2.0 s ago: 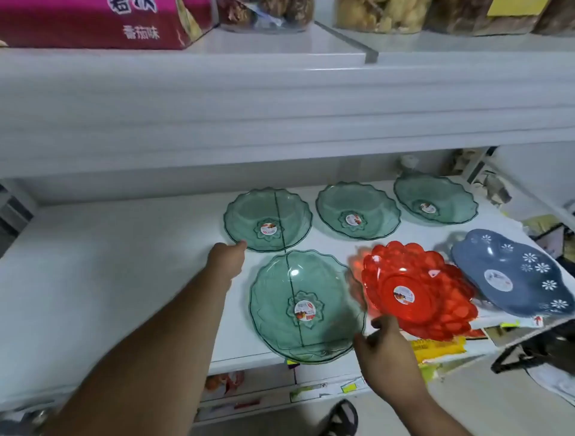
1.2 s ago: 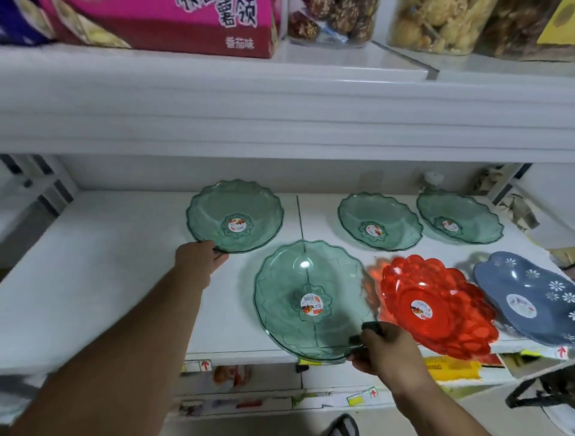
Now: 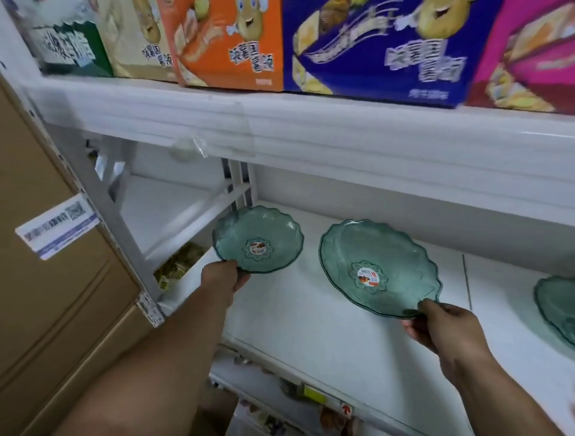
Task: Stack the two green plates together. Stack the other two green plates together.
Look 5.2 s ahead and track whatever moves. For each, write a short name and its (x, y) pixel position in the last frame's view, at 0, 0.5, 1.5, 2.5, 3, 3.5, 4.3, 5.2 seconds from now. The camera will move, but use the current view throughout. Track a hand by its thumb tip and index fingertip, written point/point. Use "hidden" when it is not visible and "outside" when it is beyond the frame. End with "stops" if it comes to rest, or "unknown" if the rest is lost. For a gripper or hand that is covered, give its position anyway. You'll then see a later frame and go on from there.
translucent green scalloped plate: (258, 239) (271, 229) stops
translucent green scalloped plate: (378, 269) (357, 239) (275, 223) stops
left hand: (238, 263)/(240, 261) (253, 248)/(256, 250) (249, 253)/(248, 242) (340, 294)/(326, 264) (455, 345)/(430, 301) outside outside outside
right hand: (423, 309)/(410, 312) (387, 272)/(376, 273) (296, 237)/(289, 239) (375, 304)/(384, 272) (493, 367)/(506, 327) outside outside outside

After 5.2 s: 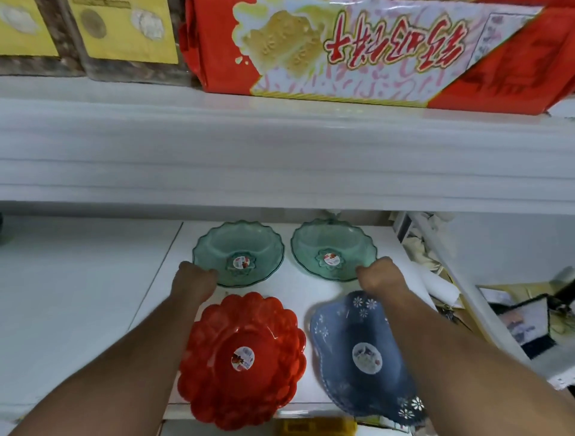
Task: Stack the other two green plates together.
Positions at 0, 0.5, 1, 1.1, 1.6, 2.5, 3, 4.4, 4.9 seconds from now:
translucent green scalloped plate: (238, 253) (238, 254) (211, 251) (198, 256) (90, 332) outside outside (61, 240) (64, 241)
translucent green scalloped plate: (333, 250) (333, 251) (328, 243) (322, 246) (273, 275) (144, 300) (137, 270) (137, 239) (84, 225)
left hand: (213, 274)/(196, 275) (213, 284)/(217, 278) (184, 286)/(188, 279) (169, 294)/(172, 286) (30, 415)/(48, 403) outside outside (8, 267)/(18, 261) outside
right hand: (359, 269)/(372, 273) (366, 266)/(366, 265) (357, 265)/(360, 263) (353, 271)/(351, 272) (307, 311)/(309, 320) (133, 352)/(142, 361) (132, 306)/(127, 310) (125, 267)/(121, 271) (73, 251)/(70, 253)

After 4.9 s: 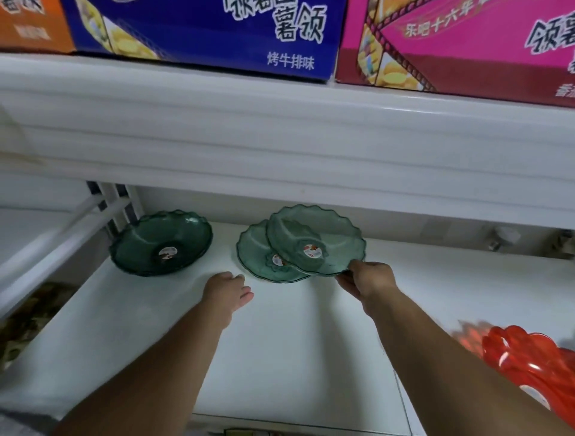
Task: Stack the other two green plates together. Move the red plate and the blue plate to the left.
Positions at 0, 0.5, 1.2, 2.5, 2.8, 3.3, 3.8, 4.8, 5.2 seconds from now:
translucent green scalloped plate: (315, 239) (282, 247) stops
red flower-shaped plate: (535, 370) (535, 370) (535, 370) (535, 370) (535, 370) (535, 370) (540, 391) outside outside
blue plate with white daisies: outside outside outside outside outside outside outside (559, 385) (472, 391)
left hand: (237, 286)/(244, 280) (238, 302)/(233, 291) (288, 305)/(275, 281) outside/(540, 364) outside outside outside outside outside
right hand: (347, 269)/(343, 270) (313, 264)/(316, 261) (328, 289)/(334, 283) outside outside outside outside outside outside

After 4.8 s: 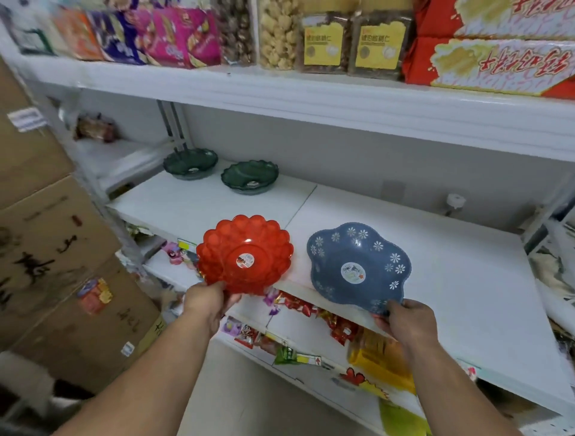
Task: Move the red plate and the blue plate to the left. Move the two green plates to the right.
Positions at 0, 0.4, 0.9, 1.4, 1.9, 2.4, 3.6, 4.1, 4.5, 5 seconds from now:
red flower-shaped plate: (245, 254) (164, 242) (141, 217) (146, 199) (145, 192) (147, 190) (132, 168) stops
blue plate with white daisies: (358, 268) (286, 244) (246, 225) (235, 224) (225, 220) stops
left hand: (228, 286)/(229, 283) (146, 275)/(143, 273) (127, 243)/(129, 242) (135, 220)/(137, 221) (131, 213)/(130, 213) (133, 208)/(135, 210) (146, 179)/(143, 173) (158, 163)/(156, 165) (161, 156)/(157, 165) (169, 163)/(168, 166)
right hand: (387, 302)/(381, 307) (301, 269)/(296, 276) (255, 238)/(250, 246) (240, 232)/(234, 239) (212, 222)/(210, 231) (212, 228)/(208, 237) (205, 196)/(220, 194) (211, 176)/(230, 181) (231, 173)/(234, 182) (248, 184)/(249, 190)

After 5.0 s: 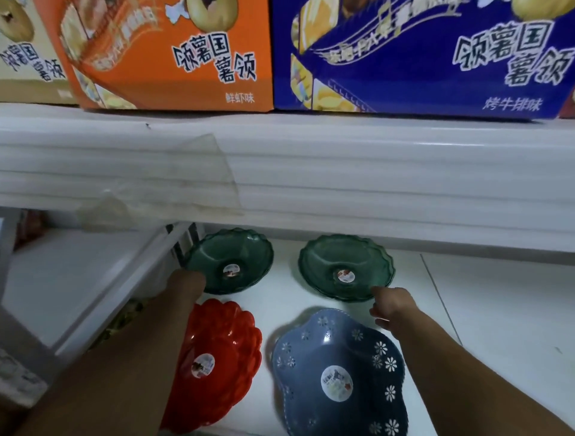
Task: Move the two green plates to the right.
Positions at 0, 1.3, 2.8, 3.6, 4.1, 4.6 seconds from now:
translucent green scalloped plate: (229, 263) (344, 260) outside (569, 296) stops
translucent green scalloped plate: (229, 260) (345, 256) outside (571, 292) stops
translucent green scalloped plate: (346, 269) (496, 296) outside outside outside outside
translucent green scalloped plate: (346, 266) (499, 292) outside outside outside outside
left hand: (200, 278)/(194, 280) (330, 279)/(326, 276) outside outside outside/(566, 325) outside/(572, 367)
right hand: (373, 291)/(372, 300) (567, 346)/(562, 352) outside outside outside outside

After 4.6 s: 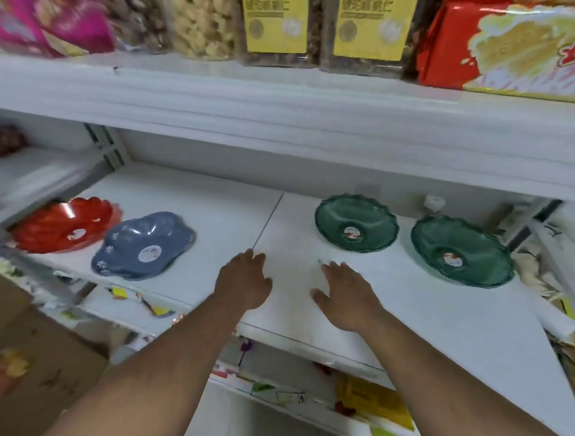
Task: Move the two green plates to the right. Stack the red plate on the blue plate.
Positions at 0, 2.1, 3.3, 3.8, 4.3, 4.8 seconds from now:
red flower-shaped plate: (65, 225) (75, 225) (135, 234) (137, 240) (141, 241) (180, 239)
blue plate with white daisies: (144, 245) (152, 246) (114, 262) (125, 244) (130, 245) (163, 244)
left hand: (272, 275)/(261, 248) (53, 246)/(48, 251) (92, 229)/(97, 231) (100, 235)/(92, 240) (101, 237)/(108, 236) (136, 232)/(147, 230)
right hand: (313, 287)/(325, 261) (170, 258)/(165, 267) (170, 249)/(165, 258) (152, 250)/(155, 264) (159, 260)/(154, 266) (195, 267)/(190, 266)

